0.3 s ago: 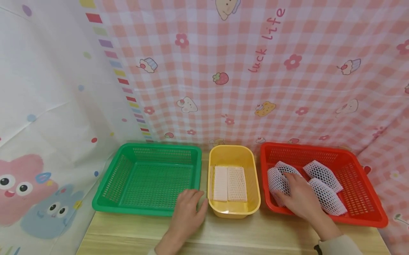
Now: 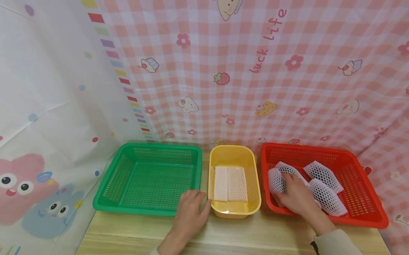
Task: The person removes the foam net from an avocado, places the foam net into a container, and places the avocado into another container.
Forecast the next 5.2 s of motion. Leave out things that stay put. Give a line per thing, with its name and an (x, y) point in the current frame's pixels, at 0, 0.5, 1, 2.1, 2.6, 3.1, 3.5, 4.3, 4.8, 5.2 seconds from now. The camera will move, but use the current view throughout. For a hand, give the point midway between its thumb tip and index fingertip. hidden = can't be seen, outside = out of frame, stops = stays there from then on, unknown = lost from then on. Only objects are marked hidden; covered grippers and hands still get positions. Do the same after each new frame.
dark green avocado: (277, 182) (274, 182) (273, 182) (285, 178) (288, 178) (288, 186) (288, 192) (274, 216) (262, 231) (253, 238)
white foam net: (277, 181) (274, 181) (273, 181) (284, 176) (287, 177) (287, 185) (287, 191) (273, 215) (260, 230) (251, 237)
left hand: (208, 195) (209, 195) (209, 196) (208, 195) (209, 195) (209, 195) (206, 194) (202, 204) (209, 216) (212, 223)
right hand: (273, 180) (272, 184) (272, 186) (281, 176) (283, 177) (282, 182) (281, 189) (267, 211) (256, 224) (245, 231)

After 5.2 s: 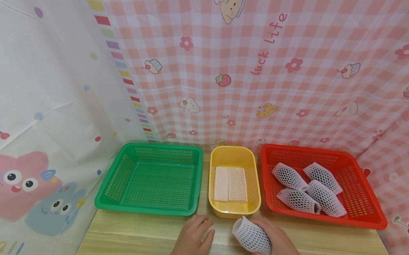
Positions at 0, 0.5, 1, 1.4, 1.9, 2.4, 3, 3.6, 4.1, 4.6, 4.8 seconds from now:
dark green avocado: (253, 237) (243, 242) (238, 240) (238, 238) (242, 236) (243, 235) (242, 236) (238, 238) (236, 239) stops
white foam net: (251, 236) (242, 241) (237, 240) (237, 238) (241, 235) (243, 235) (244, 236) stops
left hand: (212, 222) (215, 228) (217, 228) (218, 228) (221, 227) (228, 226) (229, 229) (230, 231) (233, 233) (237, 236) (235, 235)
right hand: (245, 231) (233, 237) (233, 235) (238, 231) (237, 231) (241, 231) (242, 231) (243, 233) stops

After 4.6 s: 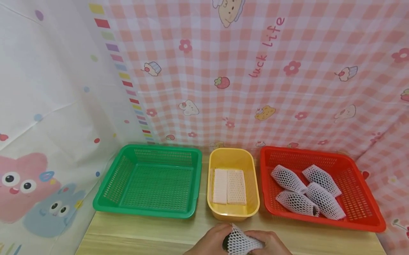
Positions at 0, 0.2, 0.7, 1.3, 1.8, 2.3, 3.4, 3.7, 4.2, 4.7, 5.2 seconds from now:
dark green avocado: (235, 242) (233, 242) (229, 240) (226, 238) (219, 236) (209, 231) (184, 199) (180, 195) (179, 190) stops
white foam net: (243, 242) (242, 241) (243, 239) (249, 237) (255, 233) (263, 234) (264, 215) (261, 205) (254, 189) (242, 177) (235, 173)
left hand: (236, 239) (234, 238) (228, 234) (226, 234) (219, 231) (209, 226) (186, 196) (182, 191) stops
right hand: (242, 238) (243, 237) (247, 234) (253, 234) (259, 231) (265, 231) (268, 215) (266, 206) (257, 190) (245, 179) (240, 174)

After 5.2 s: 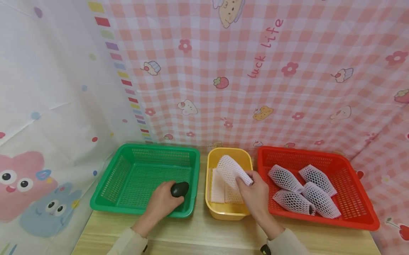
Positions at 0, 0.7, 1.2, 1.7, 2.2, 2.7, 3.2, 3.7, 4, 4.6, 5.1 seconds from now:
dark green avocado: (180, 189) (181, 192) (181, 194) (182, 196) (181, 196) (181, 197) (181, 197) (179, 195) (174, 191) (171, 190) (170, 194)
white foam net: (233, 172) (227, 167) (227, 185) stops
left hand: (179, 187) (179, 190) (179, 192) (179, 193) (179, 193) (179, 193) (179, 190) (178, 187) (177, 186) (176, 182) (176, 180)
right hand: (238, 173) (231, 168) (224, 176) (243, 176) (273, 179) (281, 188) (283, 194) stops

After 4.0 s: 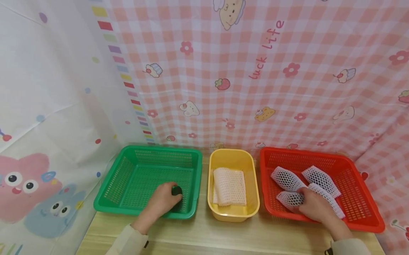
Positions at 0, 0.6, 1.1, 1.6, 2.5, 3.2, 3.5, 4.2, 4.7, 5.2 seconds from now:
dark green avocado: (291, 200) (291, 200) (291, 199) (298, 197) (298, 200) (282, 215) (274, 224) (255, 244) (245, 246) (241, 244)
white foam net: (290, 200) (289, 200) (289, 199) (295, 197) (295, 198) (278, 213) (270, 222) (252, 243) (242, 246) (239, 244)
left hand: (179, 187) (179, 183) (178, 181) (178, 180) (185, 183) (197, 198) (206, 207) (219, 228) (221, 234) (222, 239)
right hand: (289, 196) (289, 198) (289, 195) (292, 193) (290, 194) (275, 210) (266, 219) (248, 238) (239, 240) (234, 239)

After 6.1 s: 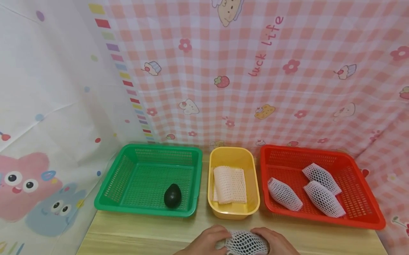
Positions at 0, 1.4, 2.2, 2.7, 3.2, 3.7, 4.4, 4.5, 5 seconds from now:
dark green avocado: (244, 244) (236, 244) (236, 245) (232, 245) (223, 239) (219, 238) (206, 225) (202, 221) (188, 207)
white foam net: (245, 244) (244, 241) (244, 242) (244, 241) (249, 239) (255, 239) (262, 233) (262, 230) (264, 208)
left hand: (229, 238) (236, 241) (237, 243) (232, 239) (227, 235) (219, 232) (206, 220) (203, 217) (189, 203)
right hand: (247, 238) (245, 238) (247, 238) (250, 237) (255, 235) (261, 234) (271, 227) (271, 225) (271, 208)

